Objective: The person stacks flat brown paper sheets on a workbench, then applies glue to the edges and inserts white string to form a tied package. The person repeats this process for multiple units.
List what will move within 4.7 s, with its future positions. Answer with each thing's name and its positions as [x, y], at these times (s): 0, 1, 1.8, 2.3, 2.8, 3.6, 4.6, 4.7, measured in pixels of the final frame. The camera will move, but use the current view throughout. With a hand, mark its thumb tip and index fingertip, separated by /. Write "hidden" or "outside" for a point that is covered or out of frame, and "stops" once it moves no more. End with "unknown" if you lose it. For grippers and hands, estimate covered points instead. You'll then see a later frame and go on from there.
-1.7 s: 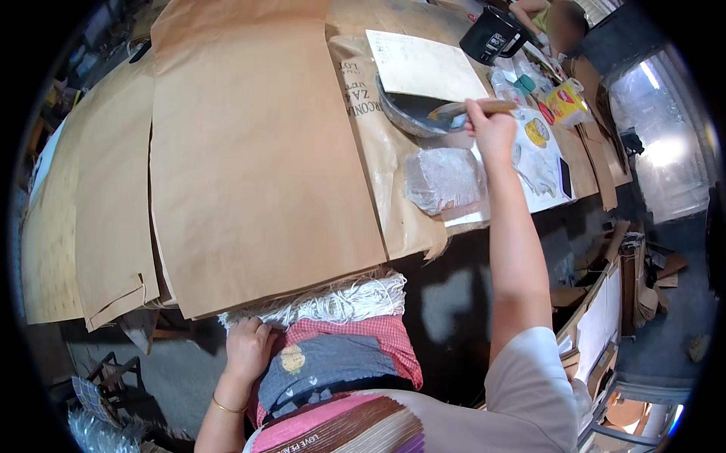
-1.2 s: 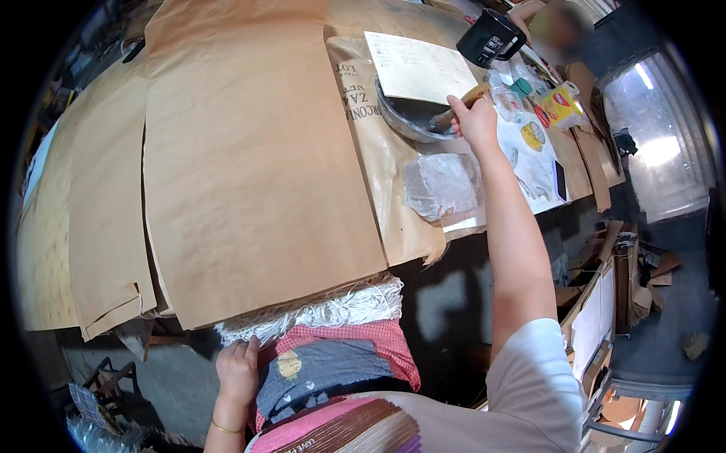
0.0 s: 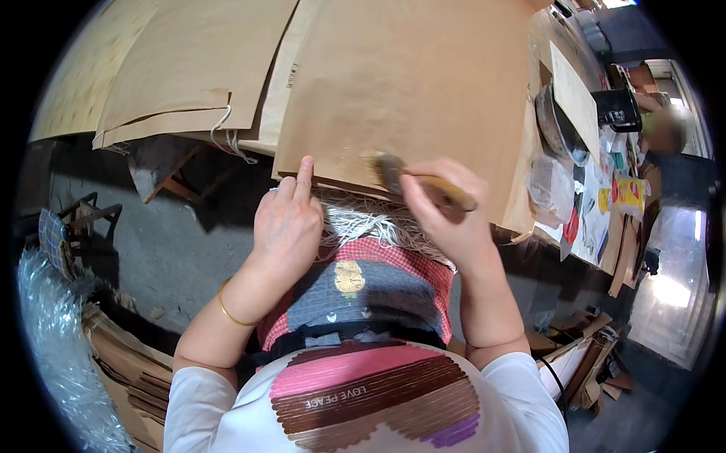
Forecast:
wooden-handled glue brush: [422, 183] [564, 219] stops
brown paper bag sheet: [408, 74] [408, 74] [408, 74] [408, 74] [402, 69] [406, 75] [376, 29] [348, 23]
white string: hidden [424, 302] [397, 172] [416, 182] [394, 172] [476, 200] [442, 182] [417, 173]
left hand: [305, 215]/[300, 211] [394, 349]/[385, 340] [290, 150]/[285, 148] [299, 174]/[327, 157] [309, 162]/[308, 151] [341, 192]/[307, 116] [192, 136]/[192, 145] [169, 136]/[171, 144]
right hand: [410, 183]/[414, 177] [451, 271]/[450, 244] [482, 200]/[487, 198] [477, 208]/[496, 207] [476, 191]/[479, 194] [461, 196]/[503, 179] [449, 167]/[448, 152] [433, 158]/[431, 143]

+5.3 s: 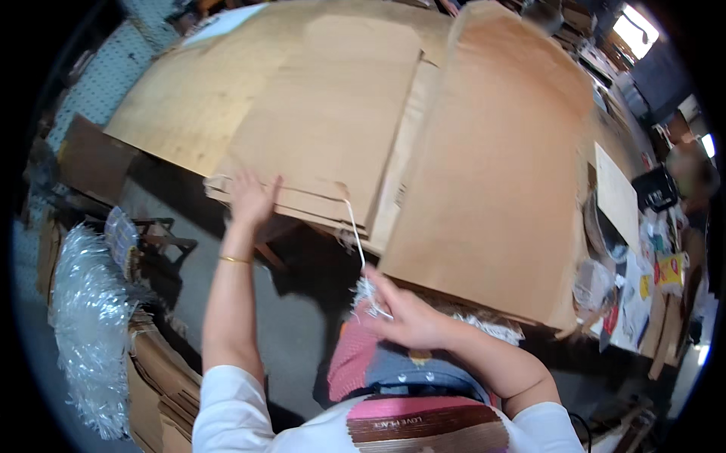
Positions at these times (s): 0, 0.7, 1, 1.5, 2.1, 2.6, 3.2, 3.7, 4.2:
wooden-handled glue brush: [590, 318] [600, 318] [626, 245] [626, 241] [506, 303] [462, 290] [555, 300] [601, 309] [601, 309]
brown paper bag sheet: [329, 113] [311, 110] stops
white string: [355, 232] [347, 221] [343, 216] stops
white string: hidden hidden hidden hidden hidden hidden hidden [469, 367] [497, 307]
left hand: [277, 178]/[244, 168] [443, 304]/[459, 252] [439, 332]/[442, 316] [410, 326]/[411, 324] [388, 315]/[384, 312] [395, 304]/[389, 300] [383, 300]/[383, 296] [449, 391]/[443, 386] [380, 271]/[382, 268]
right hand: [369, 322]/[366, 264] [601, 318]/[608, 307] [625, 238]/[625, 241] [622, 232]/[618, 247] [491, 307]/[495, 292] [453, 286]/[454, 276] [551, 292]/[549, 293] [535, 334]/[541, 311] [557, 327]/[556, 320]

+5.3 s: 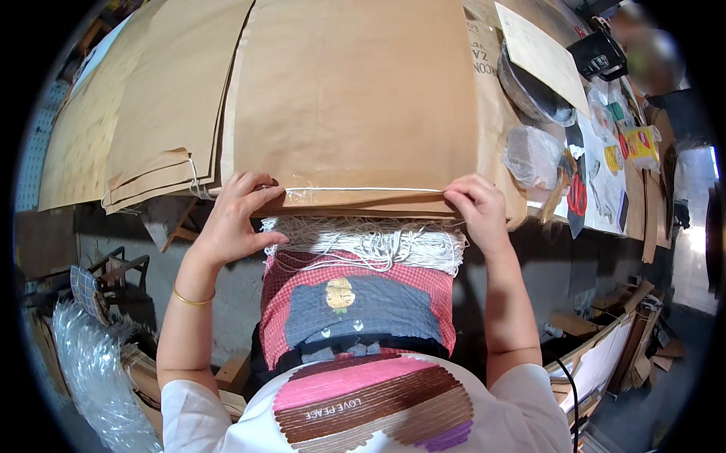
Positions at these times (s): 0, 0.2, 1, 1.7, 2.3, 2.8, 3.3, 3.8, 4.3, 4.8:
wooden-handled glue brush: [557, 190] [557, 190] [557, 190] [557, 190] [557, 190] [557, 190] [548, 199] [404, 219] [399, 183] [420, 212]
brown paper bag sheet: [357, 85] [353, 83] [358, 79] [352, 55] [182, 60] [171, 83] [161, 98] stops
white string: [361, 189] [382, 189] [463, 192] [457, 187] [291, 168] [229, 189] [204, 167] stops
left hand: [271, 210]/[280, 188] [269, 183]/[263, 181] [278, 197]/[242, 156] [279, 195]/[254, 156] [110, 194]/[117, 202] [126, 183]/[118, 180] [336, 269]/[337, 265] [288, 275]/[292, 267] [280, 236]/[277, 229] [272, 239]/[273, 233]
right hand: [450, 194]/[452, 193] [446, 177]/[452, 180] [449, 187]/[483, 165] [470, 181]/[479, 167] [284, 151]/[285, 136] [298, 253]/[283, 222] [556, 200]/[559, 181] [414, 209]/[404, 201] [388, 172]/[392, 179] [376, 194]/[386, 200]

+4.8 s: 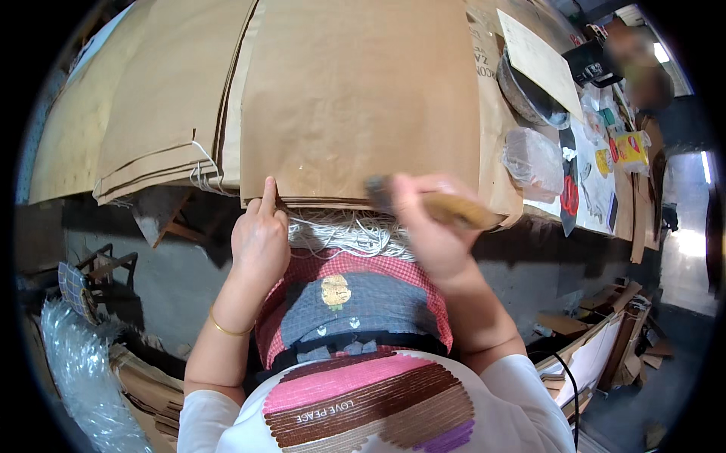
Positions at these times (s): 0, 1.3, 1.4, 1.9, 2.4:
wooden-handled glue brush: [431, 204] [553, 180] stops
white string: hidden [312, 326] [334, 299] [372, 179] [382, 180]
left hand: [272, 233]/[273, 227] [246, 323]/[238, 312] [203, 295]/[196, 283] [265, 178]/[264, 175] [260, 176]/[257, 165]
right hand: [388, 185]/[398, 191] [375, 325]/[367, 325] [437, 299]/[426, 295] [457, 187]/[461, 183] [460, 197]/[477, 196]

